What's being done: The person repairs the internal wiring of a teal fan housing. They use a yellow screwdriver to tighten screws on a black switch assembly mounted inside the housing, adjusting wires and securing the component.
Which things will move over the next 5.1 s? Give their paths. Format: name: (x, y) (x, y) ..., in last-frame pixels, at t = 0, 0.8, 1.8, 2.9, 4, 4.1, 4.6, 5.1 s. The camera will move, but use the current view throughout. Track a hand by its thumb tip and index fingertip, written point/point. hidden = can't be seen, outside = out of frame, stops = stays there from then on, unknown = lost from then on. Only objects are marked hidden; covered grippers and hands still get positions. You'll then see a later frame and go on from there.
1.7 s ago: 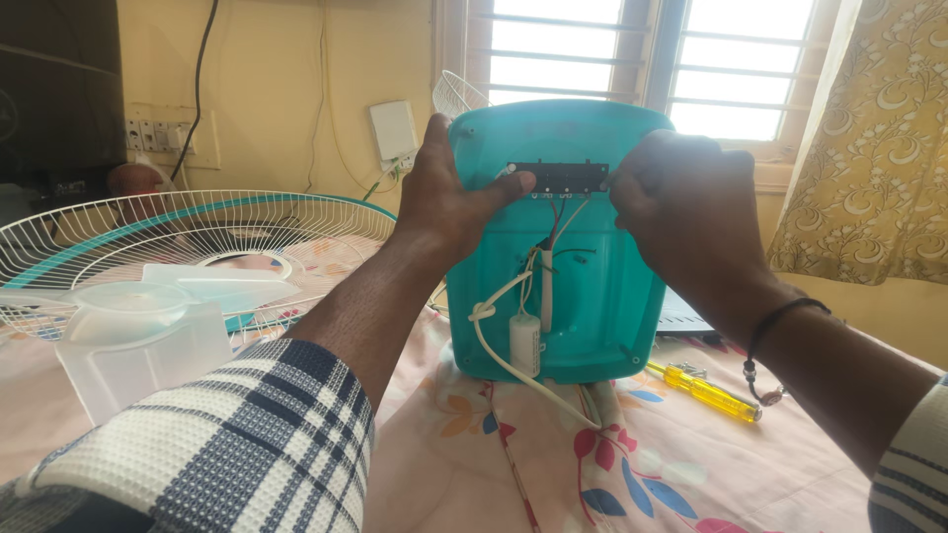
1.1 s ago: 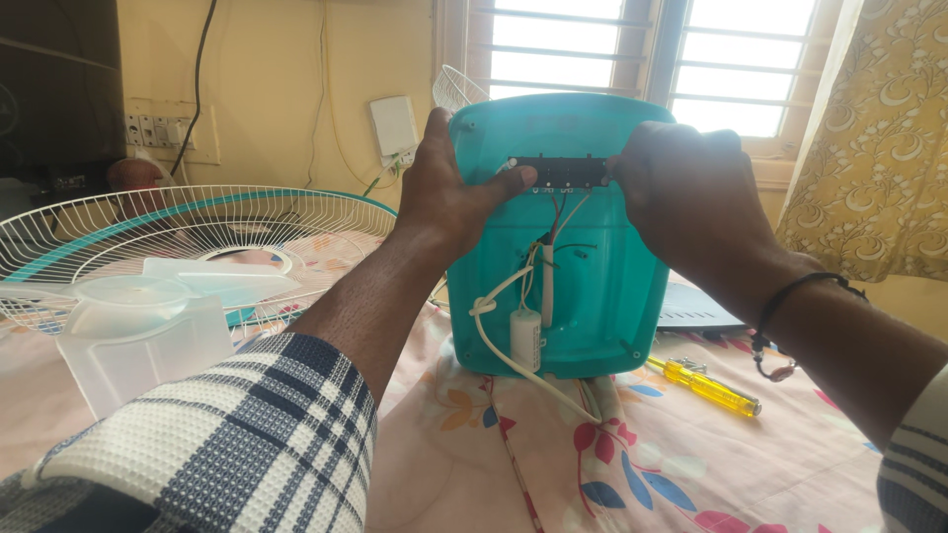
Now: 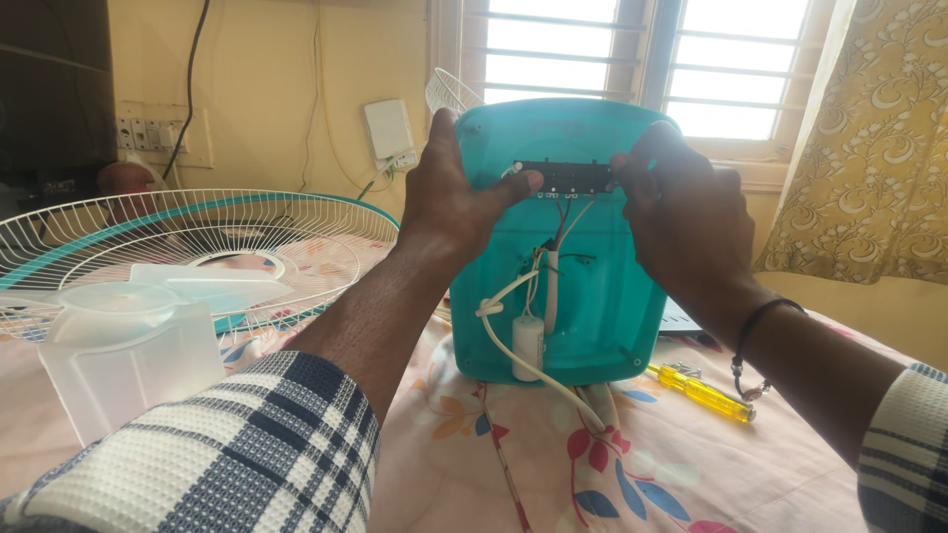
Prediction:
right hand: (616, 160)/(634, 166) (607, 177)/(621, 189) (605, 166)/(638, 165) (621, 182)/(618, 189) (612, 173)/(624, 189) (608, 168)/(623, 181) (613, 166)/(629, 194) (605, 172)/(628, 180)

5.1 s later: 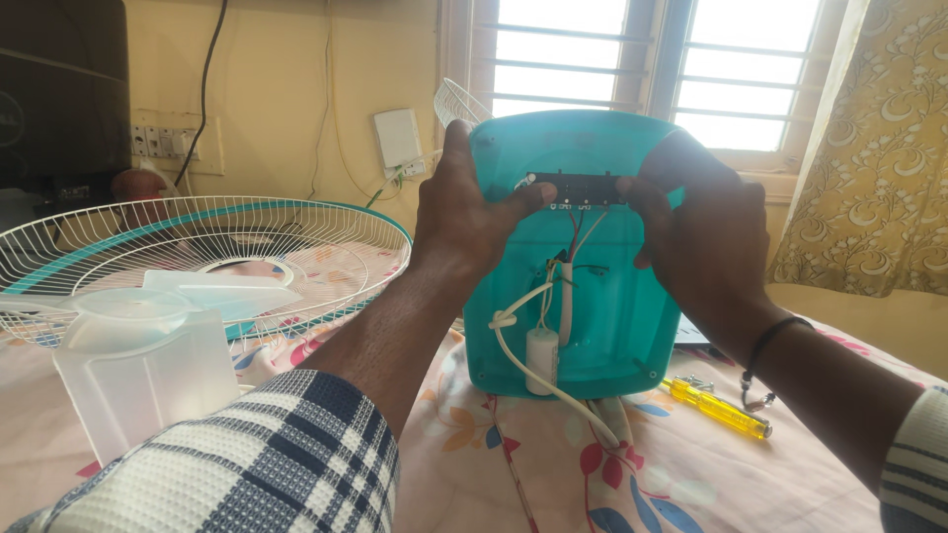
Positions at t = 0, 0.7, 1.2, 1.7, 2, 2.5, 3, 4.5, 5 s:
right hand: (619, 181)/(641, 190) (632, 182)/(649, 195) (649, 188)/(633, 179) (628, 191)/(630, 195) (629, 183)/(649, 189) (631, 184)/(649, 192) (624, 186)/(658, 173) (633, 186)/(654, 190) (638, 189)/(650, 189)

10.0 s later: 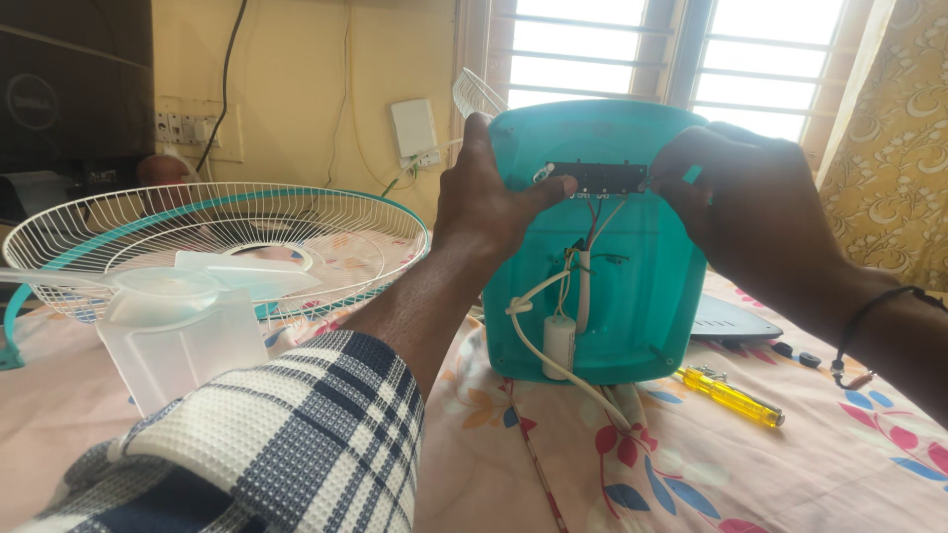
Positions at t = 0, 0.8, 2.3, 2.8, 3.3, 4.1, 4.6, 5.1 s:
left hand: (571, 186)/(511, 137) (561, 186)/(500, 125) (563, 188)/(482, 119) (546, 173)/(491, 134) (503, 139)/(483, 112) (531, 190)/(533, 189) (526, 179)/(528, 188) (530, 196)/(530, 185)
right hand: (660, 178)/(662, 172) (758, 321)/(750, 311) (725, 209)/(719, 204) (709, 199)/(706, 189) (718, 197)/(711, 198) stops

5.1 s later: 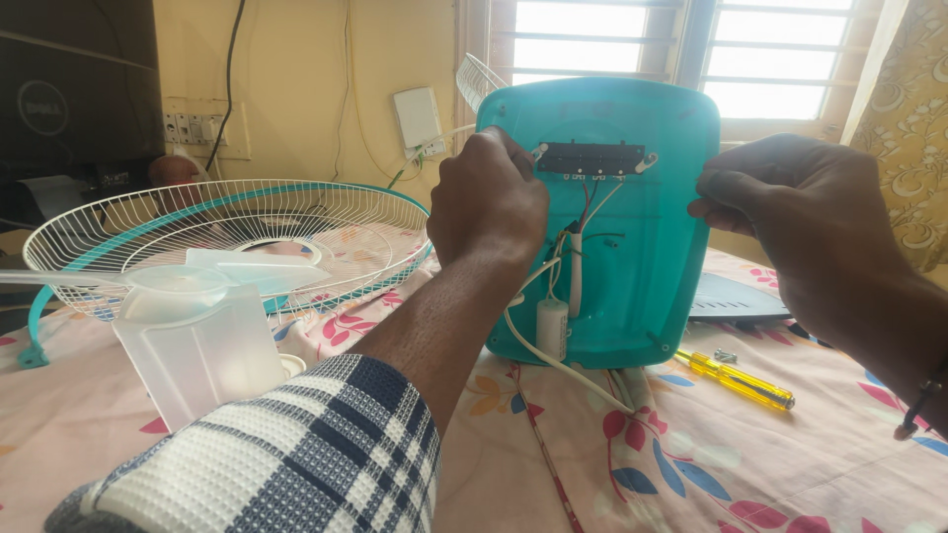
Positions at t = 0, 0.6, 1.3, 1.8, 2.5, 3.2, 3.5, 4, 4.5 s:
small metal screw: hidden hidden (584, 150) (556, 150) (521, 150) (534, 148) (539, 147) (549, 146) (546, 143)
left hand: (520, 181)/(521, 171) (517, 170)/(517, 167) (514, 139)/(496, 141) (573, 147)/(559, 165) (507, 164)/(513, 159) (517, 147)/(512, 150) (524, 149)/(522, 154) (551, 148)/(529, 164) (537, 148)/(532, 153)
right hand: (709, 183)/(701, 178) (705, 186)/(699, 180) (599, 154)/(602, 142) (567, 167)/(578, 152) (643, 129)/(639, 119) (576, 155)/(604, 117) (561, 162)/(593, 108) (561, 154)/(598, 102) (561, 158)/(601, 94)

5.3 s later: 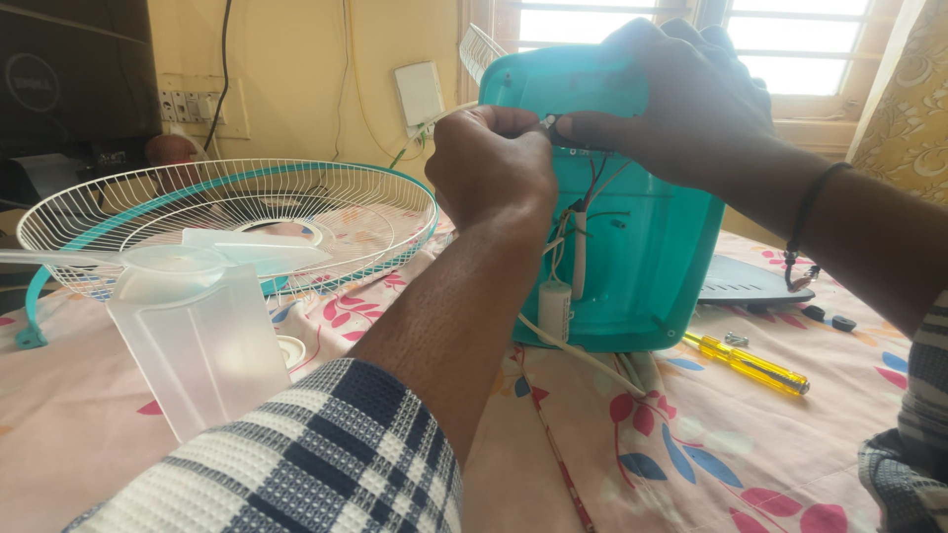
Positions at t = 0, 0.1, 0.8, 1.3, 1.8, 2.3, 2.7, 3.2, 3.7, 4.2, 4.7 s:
left hand: (537, 131)/(529, 131) (537, 130)/(532, 130) (524, 132)/(537, 126) (537, 120)/(525, 136) (549, 118)/(537, 130) (560, 120)/(531, 128) (545, 114)/(535, 125) (544, 123)/(535, 128) (537, 124)/(533, 130) (535, 146)/(478, 95) (547, 131)/(516, 104)
right hand: (568, 134)/(614, 65) (567, 136)/(614, 62) (567, 134)/(616, 63) (565, 133)/(614, 64) (568, 132)/(613, 64) (571, 133)/(615, 59) (571, 134)/(618, 64) (588, 115)/(624, 39) (557, 116)/(545, 114) (562, 130)/(561, 127) (554, 120)/(567, 126)

